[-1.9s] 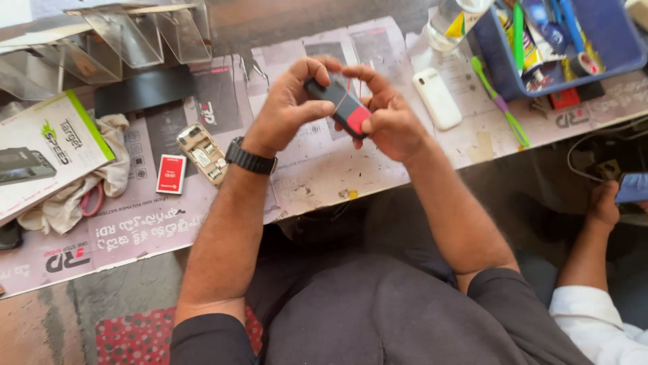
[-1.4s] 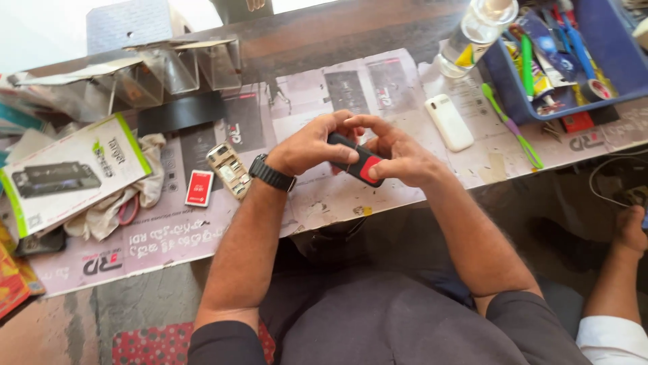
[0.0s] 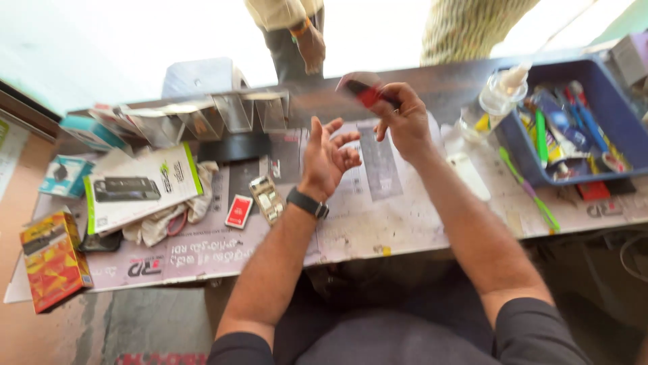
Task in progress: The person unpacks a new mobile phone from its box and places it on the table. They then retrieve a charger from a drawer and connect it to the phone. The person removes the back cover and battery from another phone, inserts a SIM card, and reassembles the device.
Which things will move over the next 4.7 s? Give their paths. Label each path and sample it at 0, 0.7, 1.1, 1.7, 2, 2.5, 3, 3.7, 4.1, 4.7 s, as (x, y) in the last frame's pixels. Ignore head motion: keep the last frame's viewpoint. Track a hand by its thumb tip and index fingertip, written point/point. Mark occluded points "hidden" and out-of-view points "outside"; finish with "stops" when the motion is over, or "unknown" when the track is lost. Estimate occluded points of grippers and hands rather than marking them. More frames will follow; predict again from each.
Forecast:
black phone with red battery: (367, 93) (383, 77) (374, 82) (358, 87) (357, 93) (364, 112) (369, 105) (401, 78) (372, 101) (363, 106)
left hand: (314, 122)/(342, 124) (390, 172)/(369, 123) (444, 214)/(426, 161) (487, 259)/(486, 226) (473, 249)/(486, 225) (479, 257)/(487, 229) (479, 257)/(490, 230) (484, 262)/(494, 235) (482, 264)/(488, 237) (482, 264)/(488, 237)
right hand: (375, 102)/(377, 89) (377, 91)/(380, 90) (370, 95)/(368, 97) (356, 96)/(364, 94) (379, 83)/(369, 91) (384, 75)/(378, 94) (362, 89)/(369, 93) (428, 72)/(400, 73) (364, 103)/(372, 76) (364, 117)/(356, 77)

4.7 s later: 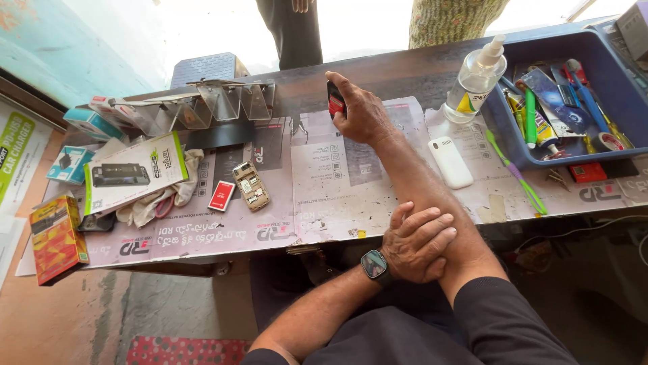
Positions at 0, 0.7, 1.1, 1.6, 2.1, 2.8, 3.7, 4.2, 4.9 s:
black phone with red battery: (335, 101) (336, 101) (338, 99) (336, 101) (336, 98) (342, 106) (350, 92) (366, 157) (380, 233)
wooden drawer with metal handle: hidden hidden hidden hidden hidden hidden (307, 244) (307, 246) (305, 266)
left hand: (443, 256)/(450, 229) (445, 259)/(453, 233) (445, 260)/(453, 232) (446, 261)/(453, 234) (444, 262)/(451, 234) (449, 261)/(457, 233) (298, 260)/(297, 255) (295, 253)/(298, 251) (285, 289)/(295, 288)
right hand: (338, 112)/(326, 73) (331, 107)/(329, 72) (327, 107)/(336, 67) (332, 115)/(330, 70) (325, 116)/(330, 68) (336, 101)/(341, 74) (366, 78)/(363, 85) (387, 156)/(385, 144) (396, 223)/(398, 217)

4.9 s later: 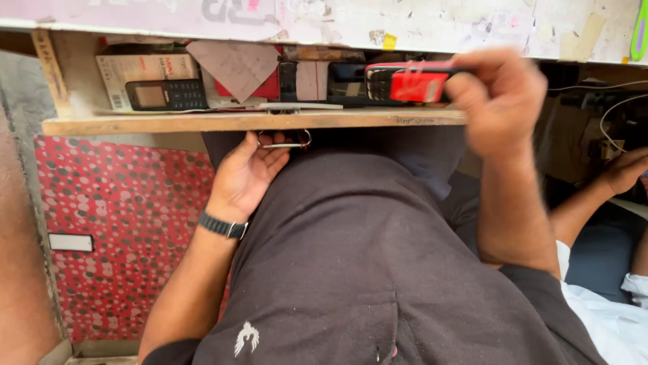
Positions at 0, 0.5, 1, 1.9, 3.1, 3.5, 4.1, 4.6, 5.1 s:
black phone with red battery: (415, 84) (330, 110) (310, 111) hidden hidden hidden hidden hidden hidden
white phone back cover: outside outside outside outside (578, 13) (578, 13) (555, 28) (618, 8) (567, 19)
wooden drawer with metal handle: (283, 109) (282, 120) (296, 138) hidden hidden hidden hidden hidden hidden
left hand: (254, 137)/(267, 137) (255, 153)/(222, 142) (267, 161)/(203, 127) outside outside outside outside outside outside
right hand: (453, 73)/(460, 63) (353, 111)/(353, 93) (406, 161)/(443, 100) (573, 17)/outside outside (588, 23)/outside (565, 70)/(609, 8) (628, 24)/(637, 27) outside

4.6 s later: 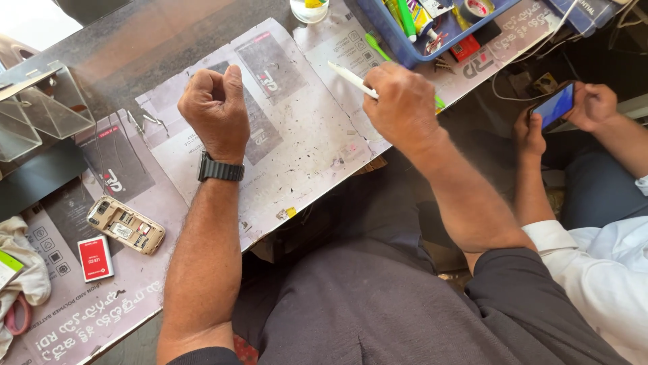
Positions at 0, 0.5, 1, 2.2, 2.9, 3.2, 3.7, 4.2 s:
white phone back cover: (358, 82) (341, 101) stops
left hand: (233, 66)/(229, 95) (230, 66)/(224, 95) (275, 97)/(272, 101) (294, 99)/(295, 91) (295, 102)/(297, 89) (295, 104)/(296, 89) (298, 104)/(299, 89) (302, 104)/(300, 88)
right hand: (366, 91)/(371, 90) (410, 98)/(419, 86) (312, 174)/(327, 156) (268, 207)/(277, 174) (269, 207)/(280, 173) (266, 207)/(269, 175) (268, 205)/(275, 188) (271, 208)/(276, 173)

